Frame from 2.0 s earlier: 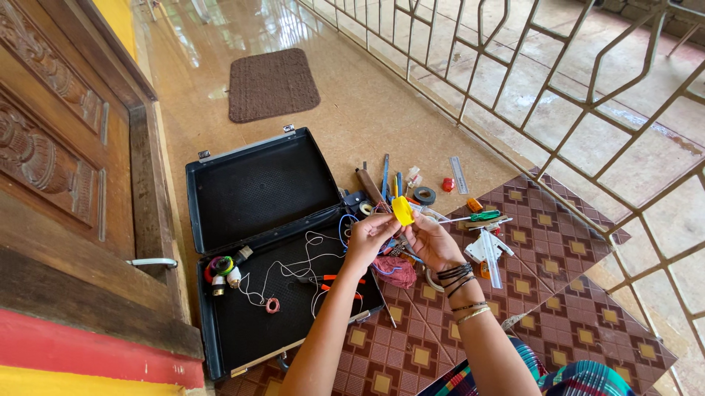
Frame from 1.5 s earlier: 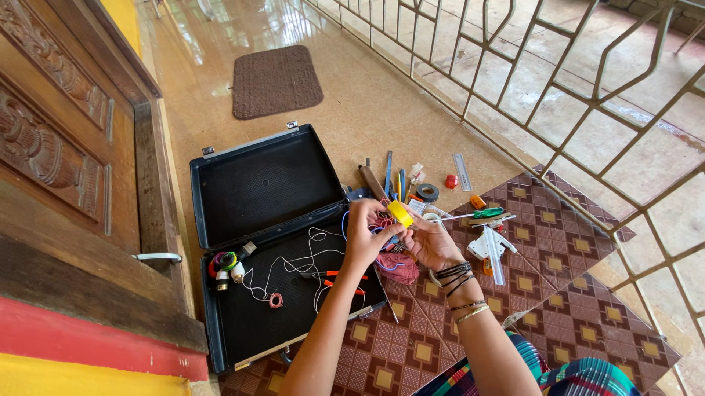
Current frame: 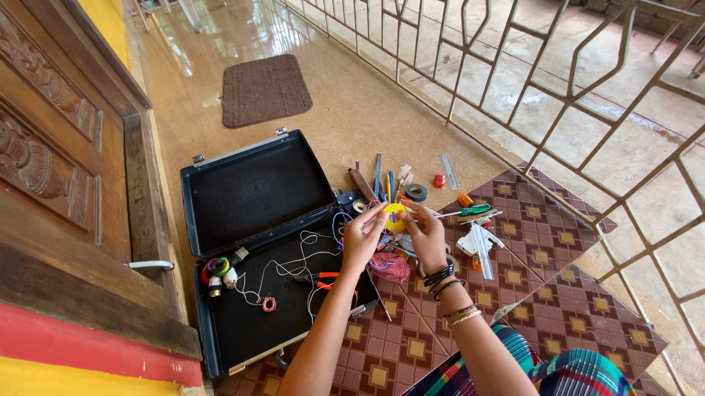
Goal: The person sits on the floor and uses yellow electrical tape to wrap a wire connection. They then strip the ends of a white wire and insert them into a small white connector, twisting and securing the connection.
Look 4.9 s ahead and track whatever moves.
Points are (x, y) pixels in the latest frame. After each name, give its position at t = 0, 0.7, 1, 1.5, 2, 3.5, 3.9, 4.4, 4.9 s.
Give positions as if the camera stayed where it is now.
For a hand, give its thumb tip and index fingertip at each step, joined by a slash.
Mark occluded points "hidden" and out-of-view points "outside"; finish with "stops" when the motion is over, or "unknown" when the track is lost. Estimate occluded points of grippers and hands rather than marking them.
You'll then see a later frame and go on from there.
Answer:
left hand: (387, 214)/(386, 200) (385, 213)/(390, 210) (381, 219)/(382, 206) (394, 227)/(393, 209) (380, 216)/(379, 203) (400, 235)/(387, 218) (393, 223)/(385, 208) (391, 221)/(385, 207) (401, 235)/(392, 217)
right hand: (403, 215)/(402, 202) (391, 223)/(391, 213) (401, 218)/(399, 210) (407, 221)/(407, 217) (399, 229)/(397, 210) (406, 218)/(404, 214) (391, 237)/(388, 227) (411, 216)/(411, 207) (416, 215)/(413, 209)

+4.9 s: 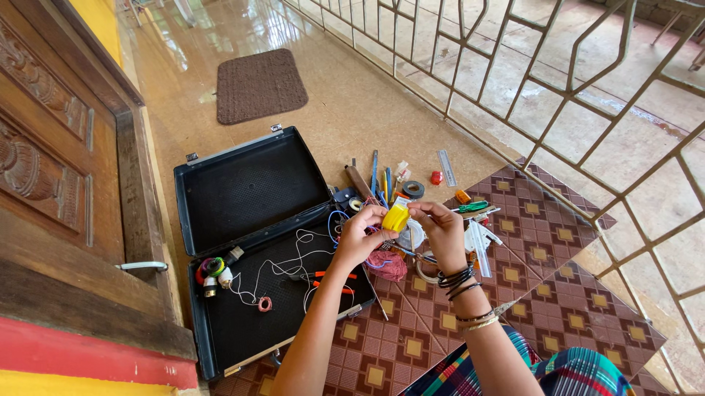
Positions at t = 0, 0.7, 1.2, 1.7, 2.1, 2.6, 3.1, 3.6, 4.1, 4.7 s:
yellow tape roll: (395, 218) (391, 211) (384, 204) (387, 204) (390, 204) (392, 210) (400, 212) (412, 215) (442, 221) (450, 223)
left hand: (398, 234)/(389, 216) (396, 226)/(383, 212) (390, 220)/(380, 209) (382, 213)/(379, 204) (376, 208)/(382, 204) (381, 212)/(382, 201) (391, 215)/(386, 204) (410, 217)/(404, 204) (442, 222)/(438, 210) (442, 229)/(438, 205)
right hand: (413, 214)/(411, 207) (396, 214)/(399, 211) (394, 216)/(397, 210) (390, 227)/(385, 216) (390, 229)/(387, 217) (401, 213)/(397, 205) (408, 214)/(409, 207) (416, 220)/(420, 206) (453, 215)/(454, 212) (455, 228)/(459, 218)

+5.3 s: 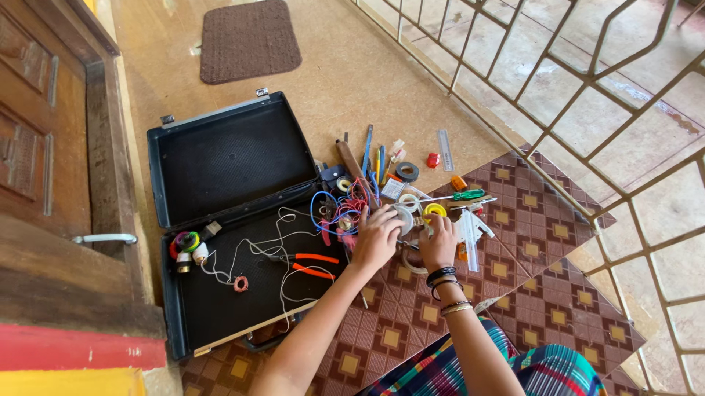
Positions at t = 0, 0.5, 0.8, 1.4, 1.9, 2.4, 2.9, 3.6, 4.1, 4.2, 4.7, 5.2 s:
thin white wire: (268, 246) (268, 246) (267, 244) (276, 234) (279, 222) (288, 233) (285, 221) (279, 218) (279, 219) (279, 218) (283, 231) (271, 228)
left hand: (396, 228)/(402, 225) (294, 240)/(291, 228) (291, 250)/(281, 257) (254, 241)/(263, 251) (271, 236)/(280, 229) (278, 246)/(276, 252) (260, 231)/(270, 234) (264, 227)/(274, 224) (262, 247)/(275, 233) (265, 246)/(281, 238) (273, 250)/(278, 245) (258, 249)/(264, 245)
right hand: (427, 229)/(428, 218) (361, 250)/(354, 238) (304, 278)/(305, 264) (323, 229)/(324, 226) (292, 253)/(299, 228) (293, 234)/(286, 227) (299, 226)/(295, 217) (283, 247)/(274, 236) (279, 247)/(268, 234) (286, 244)/(268, 228) (278, 250)/(263, 245) (271, 241)/(259, 235)

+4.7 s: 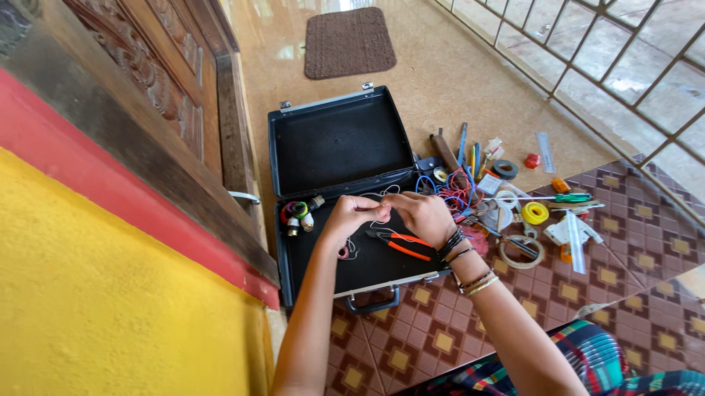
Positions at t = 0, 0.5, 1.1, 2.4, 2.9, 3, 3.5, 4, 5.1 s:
thin white wire: (382, 201) (373, 196) (370, 196) (357, 217) (362, 224) (361, 225) (365, 227) (358, 238) (354, 252)
left hand: (385, 211)/(385, 210) (377, 206)/(381, 204) (373, 201)/(378, 197) (363, 206)/(368, 197) (366, 206)/(371, 200) (360, 199)/(365, 193) (365, 207)/(369, 206) (351, 196)/(348, 183) (351, 185)/(352, 174)
right hand: (396, 208)/(385, 202) (391, 199)/(382, 192) (386, 182)/(376, 174) (371, 185)/(371, 181) (376, 187)/(374, 180) (373, 188)/(371, 180) (375, 188)/(372, 184) (357, 210)/(351, 203) (355, 196)/(359, 194)

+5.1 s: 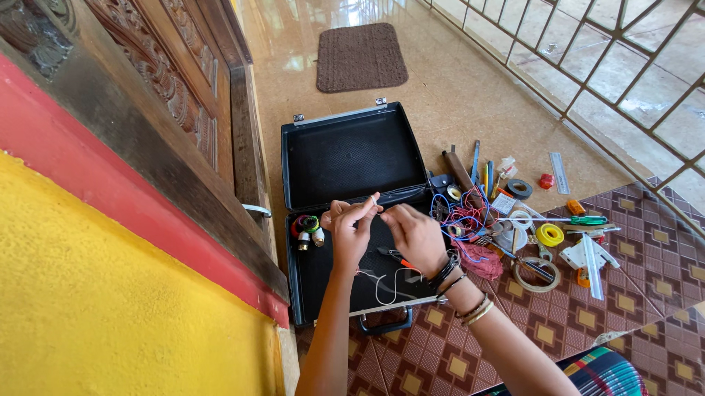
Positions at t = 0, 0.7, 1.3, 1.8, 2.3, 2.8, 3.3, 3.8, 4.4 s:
thin white wire: (383, 275) (394, 304) (395, 206) (377, 208) (390, 204) (377, 215) (385, 243) (384, 249) (381, 211)
left hand: (379, 206)/(380, 194) (388, 204)/(387, 192) (391, 208)/(397, 204) (375, 198)/(375, 185) (390, 211)/(395, 201) (378, 209)/(377, 195) (381, 211)/(390, 202) (390, 215)/(395, 207) (374, 209)/(382, 193)
right hand: (384, 217)/(388, 215) (389, 209)/(387, 210) (395, 196)/(400, 196) (378, 217)/(381, 214) (393, 197)/(400, 194) (378, 223)/(382, 217) (392, 209)/(395, 208) (397, 198)/(393, 206) (380, 222)/(385, 218)

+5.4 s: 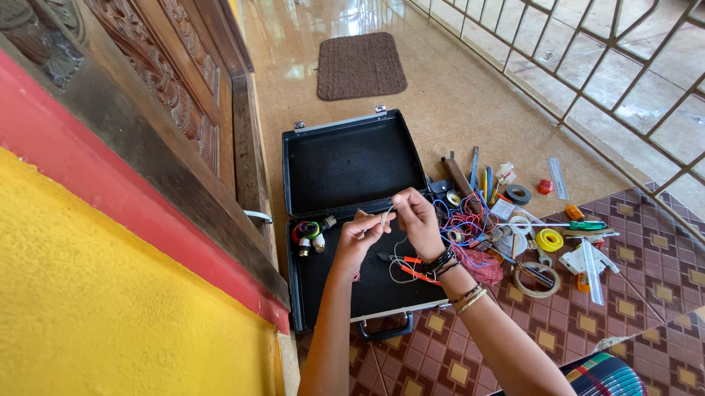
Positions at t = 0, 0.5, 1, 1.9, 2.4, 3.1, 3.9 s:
thin white wire: (388, 220) (377, 208) (385, 206) (372, 212) (389, 214) (380, 207) (392, 214)
left hand: (388, 227)/(393, 214) (379, 212)/(380, 196) (378, 215)/(386, 199) (368, 213)/(372, 198) (390, 221)/(395, 212) (385, 215)/(383, 197) (376, 228)/(388, 218)
right hand: (397, 197)/(394, 207) (383, 215)/(381, 221) (389, 216)/(392, 217) (380, 228)/(384, 226) (392, 199)/(395, 201) (385, 216)/(388, 218) (398, 213)/(398, 207)

